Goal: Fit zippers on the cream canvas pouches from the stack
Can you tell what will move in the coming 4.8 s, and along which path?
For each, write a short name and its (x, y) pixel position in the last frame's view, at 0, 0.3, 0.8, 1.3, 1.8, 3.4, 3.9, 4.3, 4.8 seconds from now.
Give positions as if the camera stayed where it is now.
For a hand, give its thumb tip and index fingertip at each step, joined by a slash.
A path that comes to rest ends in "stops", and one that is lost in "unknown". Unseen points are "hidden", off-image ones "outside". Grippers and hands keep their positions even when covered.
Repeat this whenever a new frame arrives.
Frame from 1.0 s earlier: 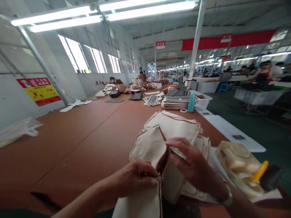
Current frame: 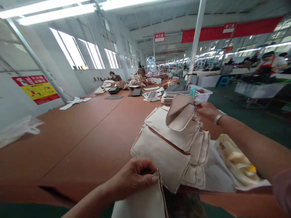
cream canvas pouch: (142, 201) (156, 198) (159, 202) (161, 198) (169, 197) (169, 205) (178, 207) (180, 211) (176, 208)
cream canvas pouch: (168, 127) (179, 120) stops
left hand: (159, 181)/(156, 180) (166, 177)/(165, 184) (162, 176)/(159, 191) (160, 174)/(157, 187) (163, 170)/(160, 182) unknown

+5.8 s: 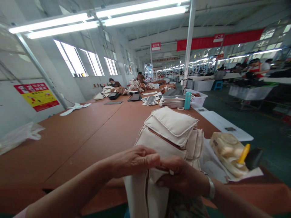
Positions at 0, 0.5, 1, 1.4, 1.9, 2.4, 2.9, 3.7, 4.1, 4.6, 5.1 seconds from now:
cream canvas pouch: (146, 194) (165, 196) (166, 192) (174, 191) (174, 190) (175, 190) (168, 189) (176, 194) (177, 186) (180, 192) (177, 189)
left hand: (163, 168)/(156, 176) (168, 192)/(167, 181) (169, 175)/(170, 179) (172, 167)/(169, 175) (174, 170)/(170, 173) (174, 168)/(172, 173) (172, 156)/(172, 175) (179, 171)/(171, 178) (172, 155)/(171, 165) (170, 171)/(171, 176) (181, 171)/(166, 179)
right hand: (158, 187)/(157, 184) (171, 176)/(173, 177) (174, 173)/(175, 177) (173, 168)/(177, 172) (175, 167)/(178, 173) (175, 169)/(176, 172) (180, 174)/(177, 176) (180, 172)/(187, 181) (180, 163)/(185, 174) (177, 167)/(183, 178) (178, 171)/(182, 179)

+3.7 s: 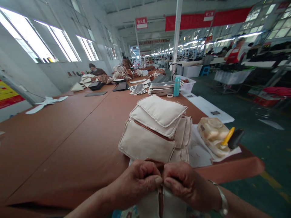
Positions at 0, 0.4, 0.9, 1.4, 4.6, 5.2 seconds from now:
cream canvas pouch: (161, 203) (163, 194) (167, 198) (162, 198) (196, 110) (196, 110)
cream canvas pouch: (162, 110) (162, 110) (162, 110) (162, 110) (129, 180) outside
left hand: (164, 180)/(155, 188) (155, 161)/(154, 172) (154, 179)/(154, 186) (166, 185)/(148, 194) (115, 175)/(113, 191) outside
right hand: (165, 180)/(174, 188) (164, 170)/(172, 180) (162, 175)/(169, 184) (163, 180)/(168, 188) (123, 186)/(127, 188) (134, 212)/outside

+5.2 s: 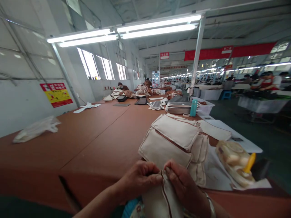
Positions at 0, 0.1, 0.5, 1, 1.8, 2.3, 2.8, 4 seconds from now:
cream canvas pouch: (161, 199) (163, 196) (169, 187) (168, 181) (173, 187) (173, 186) (171, 184) (158, 191)
left hand: (163, 180)/(160, 183) (165, 176)/(163, 182) (164, 167)/(161, 174) (167, 154)/(170, 170) (174, 167)/(167, 175) (170, 169)/(167, 172) (161, 171)/(165, 173) (167, 190)/(160, 184)
right hand: (167, 171)/(166, 180) (166, 170)/(167, 180) (167, 168)/(170, 171) (174, 167)/(172, 169) (175, 168)/(179, 177) (179, 169)/(184, 178) unknown

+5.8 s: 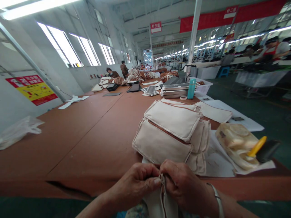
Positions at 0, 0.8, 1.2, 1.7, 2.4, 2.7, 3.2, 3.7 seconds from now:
cream canvas pouch: (161, 200) (161, 202) (162, 199) (163, 203) (163, 202) (166, 201) (165, 200) (170, 210)
right hand: (167, 176)/(163, 180) (168, 181)/(163, 183) (166, 171)/(168, 179) (163, 183)/(166, 183) (168, 182)/(167, 182) (166, 183)/(168, 184) (170, 186)/(169, 187) (178, 195)/(176, 199)

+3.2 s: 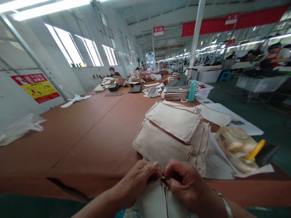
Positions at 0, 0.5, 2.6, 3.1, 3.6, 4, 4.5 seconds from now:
cream canvas pouch: (164, 200) (169, 209) (209, 112) stops
cream canvas pouch: (173, 121) (173, 121) (170, 117) (167, 145) (138, 195) (132, 208) (139, 217)
right hand: (170, 182)/(169, 184) (178, 191)/(176, 194) (190, 108)/(191, 108) unknown

